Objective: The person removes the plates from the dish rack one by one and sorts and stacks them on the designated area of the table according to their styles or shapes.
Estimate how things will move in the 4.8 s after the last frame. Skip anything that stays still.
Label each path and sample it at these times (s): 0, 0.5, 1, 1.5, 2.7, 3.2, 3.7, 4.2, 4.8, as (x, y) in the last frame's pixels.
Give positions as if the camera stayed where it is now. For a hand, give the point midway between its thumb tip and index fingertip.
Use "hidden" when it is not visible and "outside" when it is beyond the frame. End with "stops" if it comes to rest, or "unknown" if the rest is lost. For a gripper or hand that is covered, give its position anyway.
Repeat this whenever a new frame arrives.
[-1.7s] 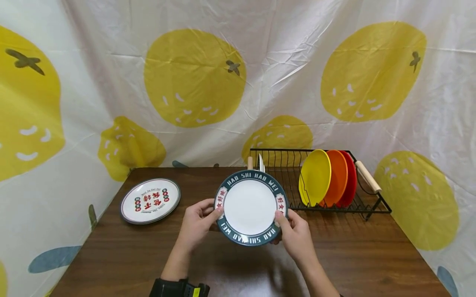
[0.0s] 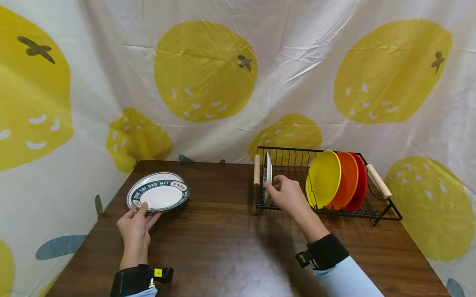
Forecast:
white plate with teal lettered rim: (160, 196) (155, 195) (155, 191) stops
white plate with teal lettered rim: (268, 177) (267, 175) (266, 175) (266, 175) (276, 157) (258, 178) (260, 188) stops
left hand: (148, 198) (144, 201) (146, 195) (153, 197) (176, 183) (208, 175) (228, 181) stops
right hand: (263, 180) (260, 178) (260, 182) (260, 183) (289, 169) (281, 179) (281, 189) (281, 191) (283, 193)

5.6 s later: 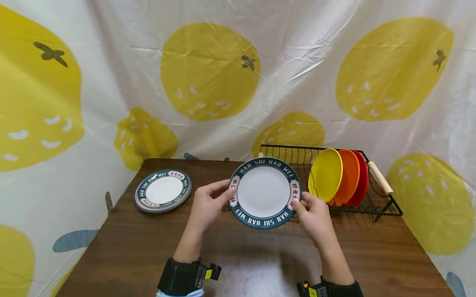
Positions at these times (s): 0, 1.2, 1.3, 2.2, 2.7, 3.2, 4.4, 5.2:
white plate with teal lettered rim: (265, 192) (258, 188) (251, 183) (169, 184) (163, 192) (162, 191) stops
yellow plate: (325, 176) (325, 176) (325, 176) (325, 176) (323, 174) (323, 174) (325, 172) (333, 129)
left hand: (232, 182) (225, 180) (219, 177) (152, 189) (150, 194) (150, 197) (167, 188) (186, 176)
right hand: (284, 193) (279, 188) (280, 187) (328, 177) (329, 183) (327, 183) (330, 184) (331, 157)

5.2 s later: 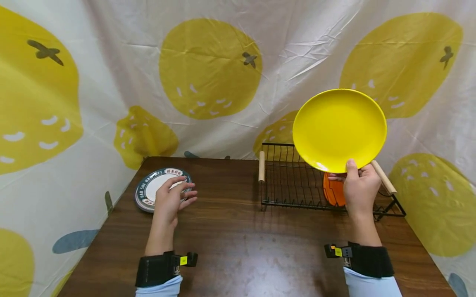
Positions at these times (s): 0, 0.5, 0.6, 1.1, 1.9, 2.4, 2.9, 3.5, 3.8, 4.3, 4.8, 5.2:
yellow plate: (339, 131) (321, 140) (321, 142) (306, 151) (287, 164) (281, 168) (279, 171) (253, 164) (219, 162) (217, 181) (216, 190) (217, 191)
orange plate: (335, 188) (335, 188) (335, 188) (335, 188) (335, 188) (335, 188) (335, 188) (335, 188) (335, 188) (335, 188) (328, 168) (328, 169)
left hand: (186, 176) (219, 166) (224, 165) (235, 166) (247, 174) (247, 178) (245, 180) (223, 176) (198, 175) (200, 188) (202, 195) (200, 196)
right hand: (335, 158) (321, 163) (321, 165) (313, 171) (298, 183) (293, 188) (291, 189) (316, 173) (349, 176) (345, 182) (342, 185) (340, 189)

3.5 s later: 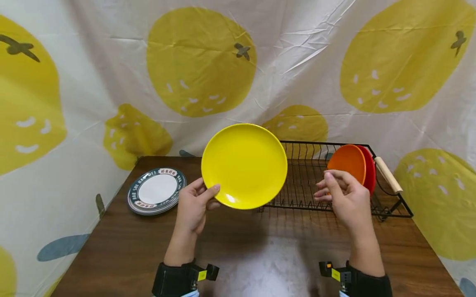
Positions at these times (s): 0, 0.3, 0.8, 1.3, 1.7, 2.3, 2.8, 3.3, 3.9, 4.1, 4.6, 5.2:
yellow plate: (244, 166) (193, 170) (193, 188) (192, 195) (194, 196) (201, 197) (200, 198) (198, 200) (210, 202) stops
orange plate: (347, 167) (347, 167) (347, 167) (333, 177) (332, 178) (333, 179) (331, 179) (334, 177) (351, 168) (356, 161) (337, 169) (314, 191)
left hand: (215, 177) (190, 176) (194, 189) (197, 196) (195, 197) (199, 201) (192, 199) (193, 200) (192, 198) (194, 195) (204, 183) (224, 177)
right hand: (315, 173) (351, 174) (347, 181) (344, 184) (342, 188) (343, 189) (343, 191) (344, 186) (351, 178) (352, 176) (335, 173) (308, 187)

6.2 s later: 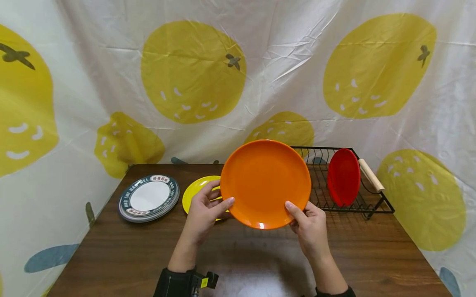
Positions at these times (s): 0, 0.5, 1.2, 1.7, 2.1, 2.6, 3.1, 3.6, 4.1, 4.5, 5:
orange plate: (266, 184) (264, 185) (263, 185) (263, 185) (262, 186) (259, 184) (234, 174) (204, 183) (204, 195) (206, 199) (207, 201)
left hand: (228, 187) (226, 188) (224, 188) (224, 188) (224, 188) (221, 187) (205, 181) (183, 189) (183, 198) (185, 200) (187, 204)
right hand: (279, 199) (277, 199) (277, 202) (277, 204) (277, 204) (276, 203) (289, 191) (334, 170) (354, 179) (346, 180) (345, 176)

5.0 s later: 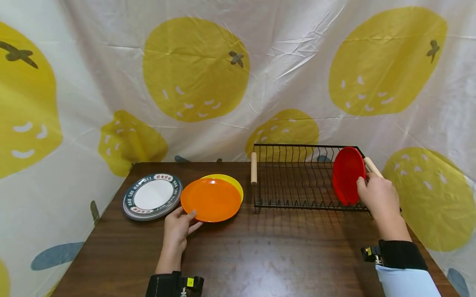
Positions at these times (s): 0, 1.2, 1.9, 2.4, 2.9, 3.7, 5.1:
red plate: (349, 176) (353, 170) (339, 159) (301, 171) (280, 187) (267, 200) (268, 202)
left hand: (191, 203) (195, 200) (196, 197) (209, 190) (231, 189) (231, 199) (232, 199)
right hand: (350, 175) (357, 177) (344, 174) (313, 185) (296, 199) (284, 212) (286, 215)

